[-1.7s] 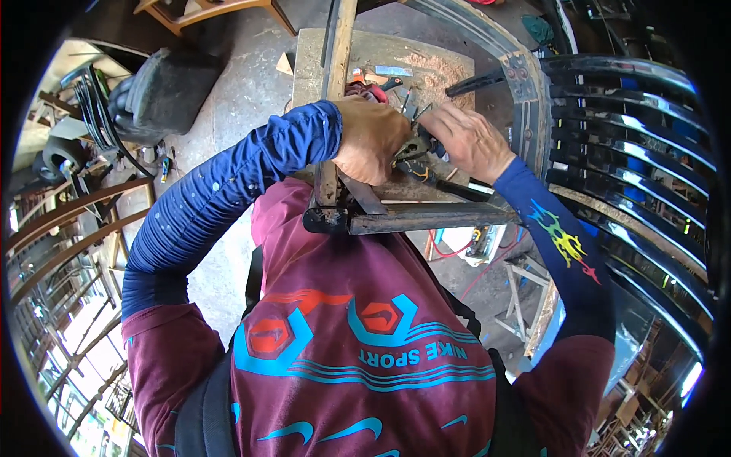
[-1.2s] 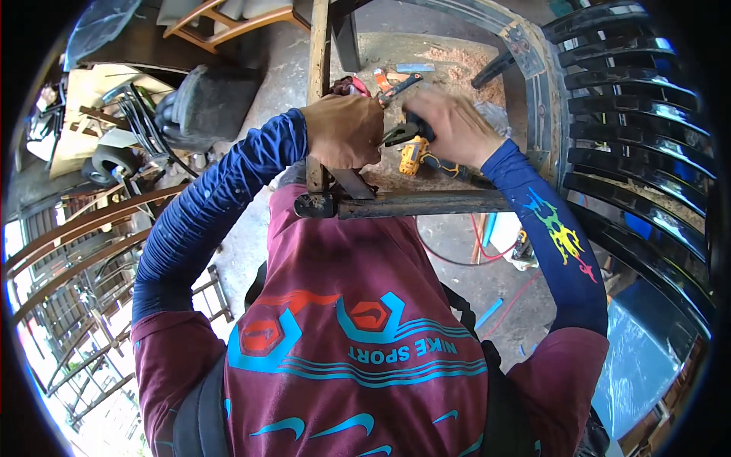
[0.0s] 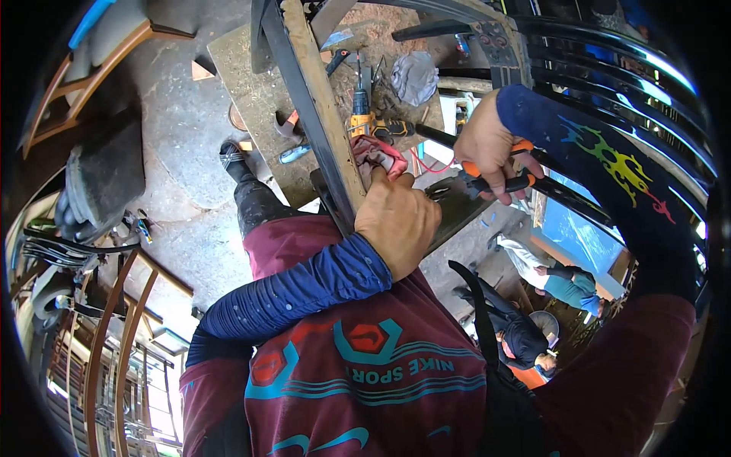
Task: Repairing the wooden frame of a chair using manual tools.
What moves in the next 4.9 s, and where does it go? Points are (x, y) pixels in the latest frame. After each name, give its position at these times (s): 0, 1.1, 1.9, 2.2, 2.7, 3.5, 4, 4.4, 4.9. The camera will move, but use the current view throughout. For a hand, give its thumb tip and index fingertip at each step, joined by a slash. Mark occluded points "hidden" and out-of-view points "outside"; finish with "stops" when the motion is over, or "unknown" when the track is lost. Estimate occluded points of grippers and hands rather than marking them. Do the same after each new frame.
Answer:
orange and black pliers: (489, 178) (515, 154) (354, 163) stops
red and white rag: (377, 157) (352, 159) (368, 151) (361, 148) (367, 271) (329, 152) (325, 142) (330, 143) (343, 135)
metal hex key: hidden (405, 188) (395, 175) (392, 171) (395, 197) (390, 173) (394, 175) (407, 196) (371, 175)
left hand: (418, 222)/(411, 219) (392, 227)/(382, 223) (388, 212)/(371, 208) (386, 208)/(372, 203) (419, 255)/(377, 205) (394, 203)/(378, 197) (373, 199)/(358, 193) stops
right hand: (506, 195)/(496, 190) (516, 140)/(516, 121) (422, 229)/(419, 224) (400, 157)/(410, 168) (405, 178)/(405, 185) (403, 179)/(380, 163) (425, 165)/(396, 155) (422, 192)/(413, 191) (382, 171)/(373, 166)

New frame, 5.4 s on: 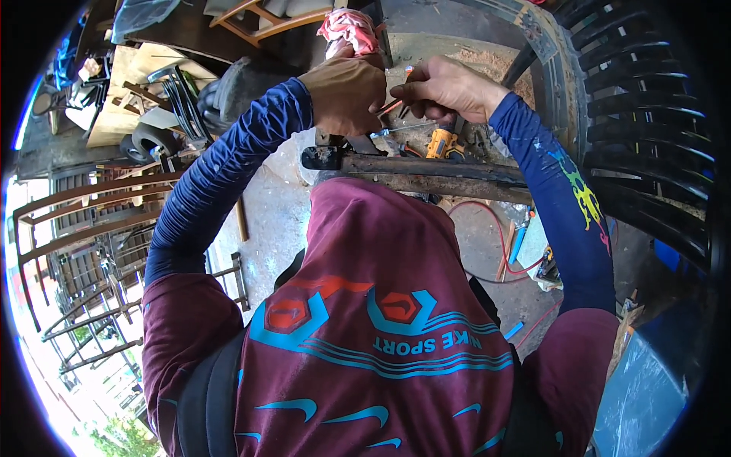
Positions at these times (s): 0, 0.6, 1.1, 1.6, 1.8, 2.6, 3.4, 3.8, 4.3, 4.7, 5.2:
red and white rag: (347, 32) (354, 34) (355, 36) (356, 37) (359, 38) stops
metal hex key: (395, 107) (388, 107) (390, 109) (385, 105) (385, 109) stops
right hand: (391, 88)/(407, 107) (389, 78)/(402, 108) (413, 117)/(403, 117) (386, 89)/(397, 111) (396, 95)/(381, 95) (395, 89)/(413, 113) (402, 106)/(399, 107) (388, 79)/(404, 110) (383, 78)/(405, 106) (398, 94)/(385, 90) (395, 99)/(392, 99)

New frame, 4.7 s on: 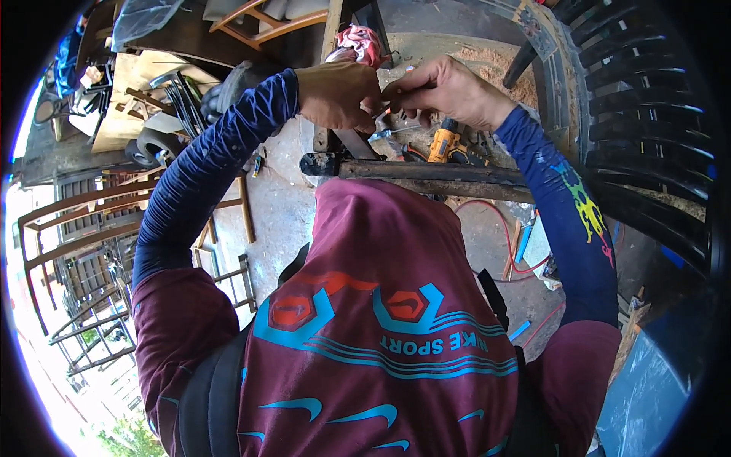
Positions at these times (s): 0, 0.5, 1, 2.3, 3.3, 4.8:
metal hex key: (382, 111) (379, 113) (382, 114) (382, 112) (386, 110) (394, 124)
left hand: (372, 131)/(371, 116) (374, 129)/(367, 116) (372, 131)/(363, 120) (368, 132)/(366, 116) (365, 132)/(358, 117) (320, 173)/(340, 128)
right hand: (396, 97)/(384, 93) (394, 103)/(391, 102) (381, 91)/(394, 110) (393, 96)/(382, 98) (381, 86)/(413, 112) (400, 121)/(407, 135)

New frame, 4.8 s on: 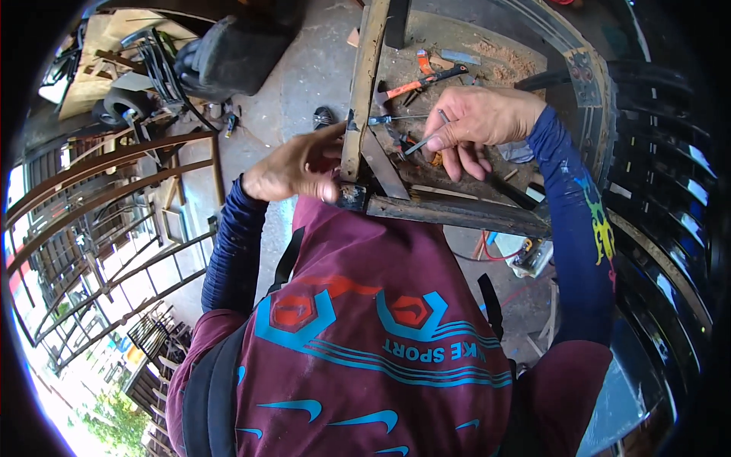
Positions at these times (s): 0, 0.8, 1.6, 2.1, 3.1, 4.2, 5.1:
metal hex key: (420, 143) (423, 147) (436, 146) (430, 144) (427, 150) (436, 150) (434, 143)
left hand: (340, 197)/(351, 127) (357, 203)/(350, 130) (357, 206)/(350, 132) (355, 207)/(351, 132) (352, 220)/(350, 132) unknown
right hand: (430, 145)/(430, 154) (444, 145)/(429, 150) (454, 124)/(443, 127) (432, 112)/(459, 144) (445, 144)/(451, 147) (456, 131)/(443, 126) (439, 131)/(451, 159)

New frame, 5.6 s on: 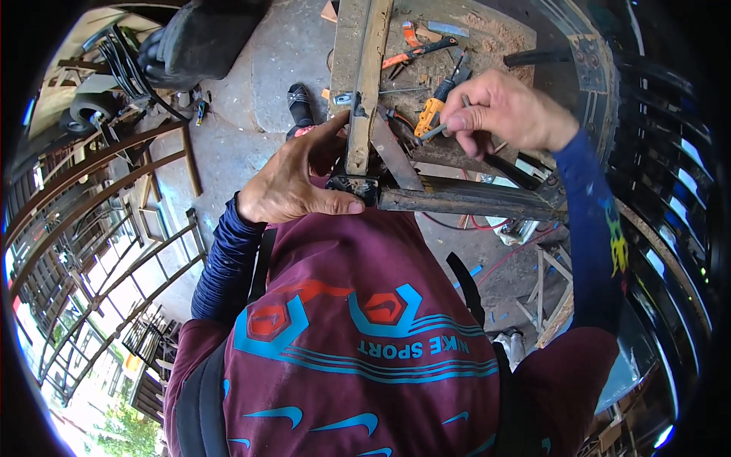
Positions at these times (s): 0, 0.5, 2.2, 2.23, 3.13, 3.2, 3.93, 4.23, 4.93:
red and white rag: (304, 133) hidden (306, 131) (305, 129) (318, 125) stops
metal hex key: (434, 131) (441, 132) (440, 131) (439, 129) (447, 132) (450, 130) (450, 126) (440, 125) (441, 132)
right hand: (449, 126)/(451, 136) (473, 130)/(445, 114) (450, 111)/(449, 127) (447, 112)/(447, 127) (467, 126)/(462, 143) (467, 128)/(468, 152) (477, 97)/(468, 118) (447, 93)/(468, 124) (457, 120)/(462, 140)

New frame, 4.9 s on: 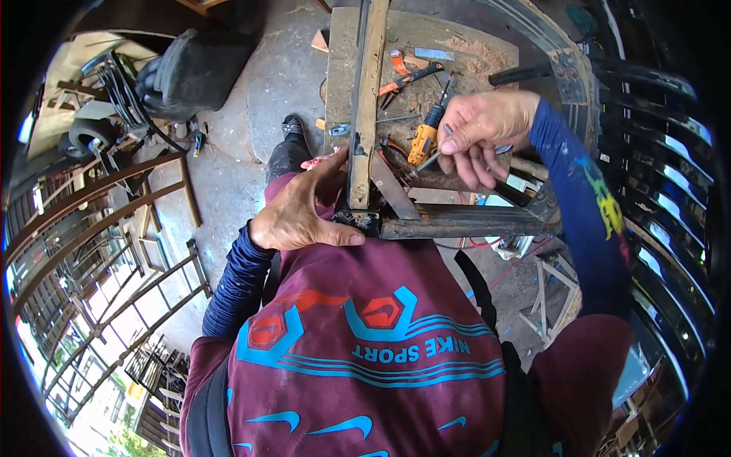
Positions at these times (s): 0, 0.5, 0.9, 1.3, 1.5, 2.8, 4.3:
right hand: (443, 149)/(448, 166) (470, 141)/(446, 121) (447, 147)/(457, 166) (452, 139)/(442, 131) (454, 145)/(444, 142) (434, 148)/(445, 176) (440, 133)/(441, 163)

